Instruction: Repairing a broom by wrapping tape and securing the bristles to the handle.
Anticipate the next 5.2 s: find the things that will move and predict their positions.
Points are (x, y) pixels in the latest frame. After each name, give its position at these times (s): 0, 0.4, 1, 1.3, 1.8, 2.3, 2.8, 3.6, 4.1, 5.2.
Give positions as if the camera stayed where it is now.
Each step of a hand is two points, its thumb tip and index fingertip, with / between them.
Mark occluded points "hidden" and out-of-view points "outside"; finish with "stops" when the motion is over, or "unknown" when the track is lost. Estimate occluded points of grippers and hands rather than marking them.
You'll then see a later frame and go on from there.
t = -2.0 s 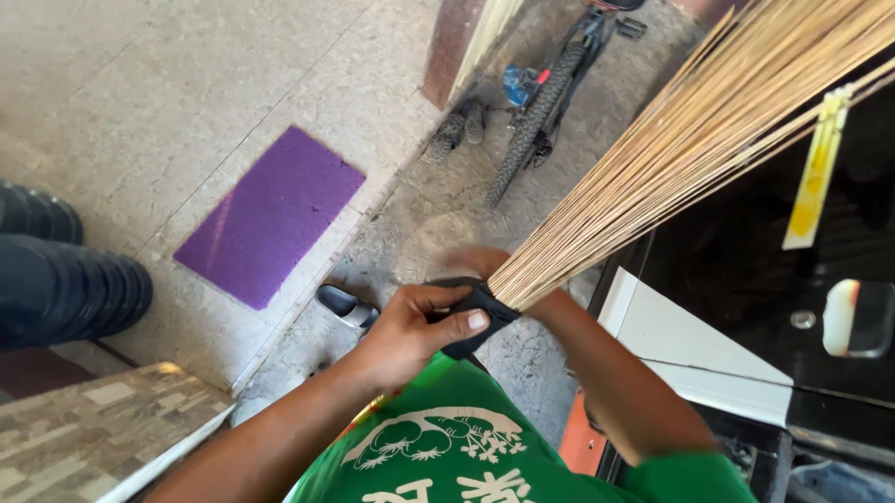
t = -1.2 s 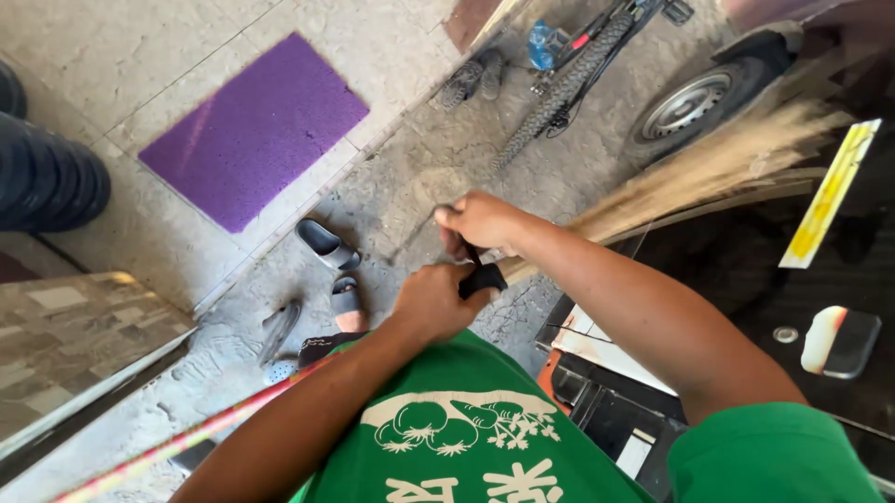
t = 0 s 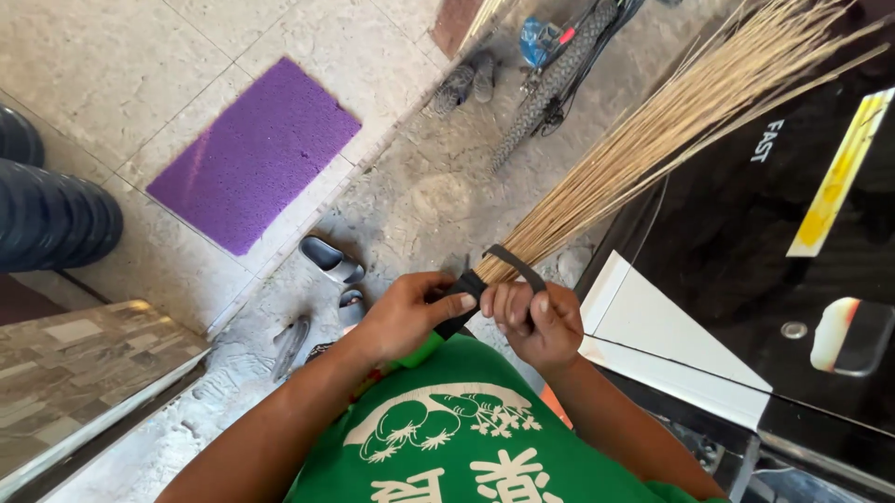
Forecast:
stick broom with red patterned handle: (478, 279) (476, 280) (459, 259) (406, 223) (378, 179) (394, 186) (386, 199) (437, 271) (428, 229) (451, 231)
black rubber strip: (515, 265) (504, 274) (503, 261) (633, 216) (445, 217) (365, 214) (411, 221) (431, 301) (416, 255) (444, 258)
left hand: (467, 304)/(463, 303) (463, 293)/(469, 293) (460, 287)/(443, 294) (416, 245)/(389, 256) (383, 202)/(379, 211) (404, 218)/(389, 220) (404, 233)/(370, 226) (376, 277)/(453, 304) (444, 316)/(404, 251) (409, 321)/(446, 297)
right hand: (549, 300)/(521, 324) (530, 335)/(507, 347) (530, 300)/(522, 282) (823, 192)/(801, 231) (507, 317)/(517, 284) (419, 226)/(435, 187) (440, 231)/(439, 235) (462, 286)/(423, 243) (436, 255)/(432, 245) (458, 269)/(451, 271)

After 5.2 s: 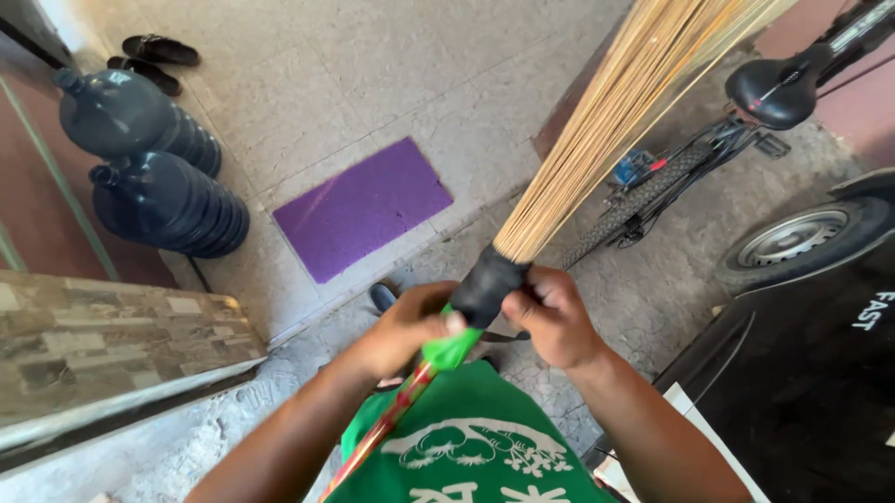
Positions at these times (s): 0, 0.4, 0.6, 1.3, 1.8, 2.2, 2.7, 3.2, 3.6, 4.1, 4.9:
stick broom with red patterned handle: (501, 265) (477, 249) (441, 233) (521, 293) (493, 252) (538, 287) (522, 227) (520, 241) (527, 252) (512, 252) (507, 246)
black rubber strip: (489, 291) (471, 276) (453, 278) (503, 314) (480, 289) (519, 312) (507, 257) (504, 272) (509, 279) (492, 272) (489, 271)
left hand: (454, 343)/(488, 327) (469, 325)/(450, 304) (455, 332)/(438, 315) (433, 344)/(498, 380) (485, 371)/(476, 356) (485, 440)/(488, 401) (481, 349)/(453, 329) (467, 362)/(456, 380) (455, 385)/(456, 383) (473, 330)/(447, 288) (457, 353)/(472, 360)
right hand: (502, 302)/(494, 304) (497, 297)/(479, 275) (530, 330)/(506, 288) (509, 344)/(490, 330) (527, 342)/(502, 300) (507, 341)/(478, 294) (495, 305)/(479, 299) (505, 324)/(486, 270) (499, 330)/(476, 296) (481, 316)/(472, 301) (484, 319)/(470, 312)

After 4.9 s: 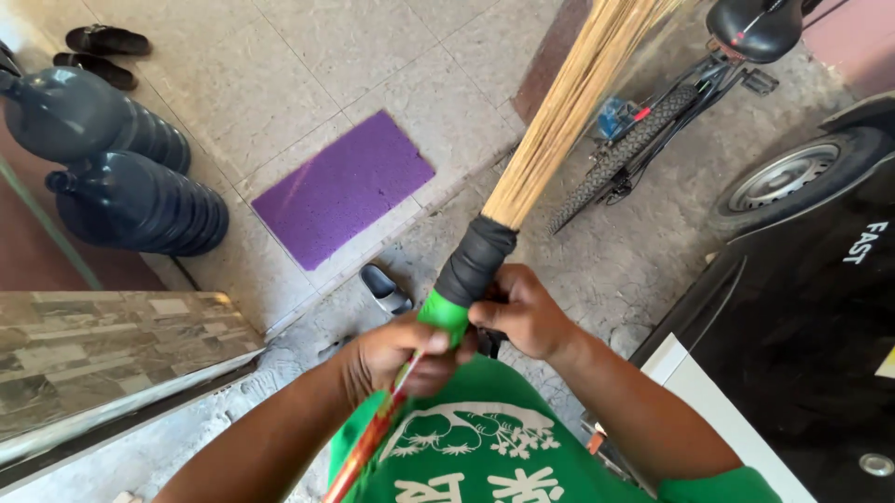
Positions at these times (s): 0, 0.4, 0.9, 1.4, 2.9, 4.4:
stick broom with red patterned handle: (489, 238) (490, 235) (522, 265) (520, 242) (540, 271) (554, 212)
black rubber strip: (474, 264) (474, 260) (502, 290) (504, 260) (520, 300) (531, 248)
left hand: (443, 350)/(460, 356) (468, 339)/(453, 308) (447, 391)/(469, 373) (468, 330)/(444, 277) (478, 426)/(464, 423) (501, 371)/(465, 358)
right hand: (470, 314)/(457, 307) (480, 315)/(464, 292) (492, 344)/(466, 295) (498, 309)/(493, 318) (522, 356)/(496, 319) (522, 315)/(503, 277)

